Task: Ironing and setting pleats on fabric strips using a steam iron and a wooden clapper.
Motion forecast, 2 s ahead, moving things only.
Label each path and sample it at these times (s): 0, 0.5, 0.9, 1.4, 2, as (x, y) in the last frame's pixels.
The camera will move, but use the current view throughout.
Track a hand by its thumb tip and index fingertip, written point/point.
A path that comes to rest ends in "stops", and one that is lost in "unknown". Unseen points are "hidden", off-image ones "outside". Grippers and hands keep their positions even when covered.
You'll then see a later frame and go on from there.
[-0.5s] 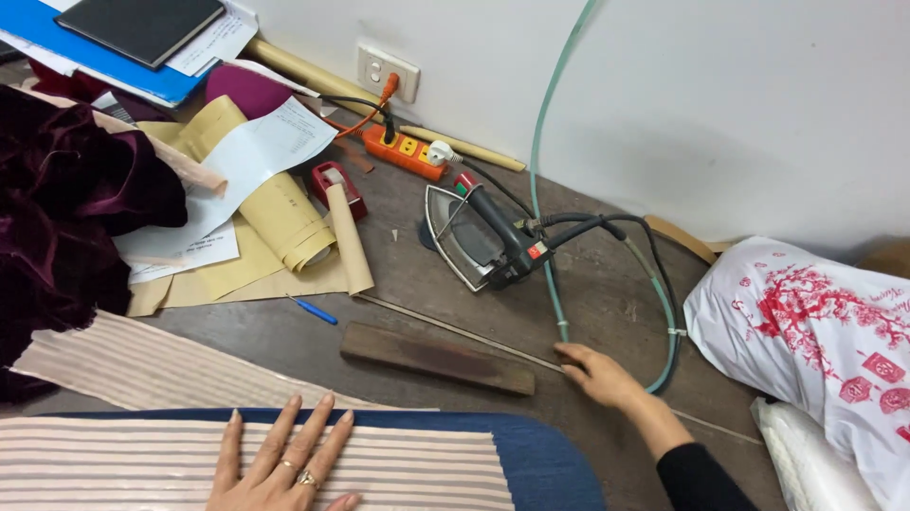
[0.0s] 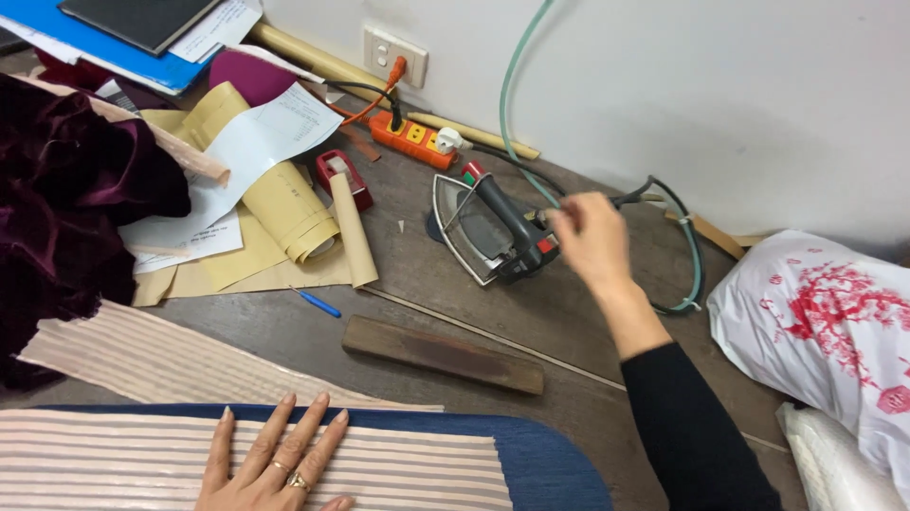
dark wooden clapper: (442, 355) (442, 355) (439, 350) (536, 368) (660, 380)
right hand: (551, 213)/(560, 209) (507, 220)/(502, 179) (439, 371)/(444, 332) (545, 397)/(543, 352) (588, 445)/(557, 432)

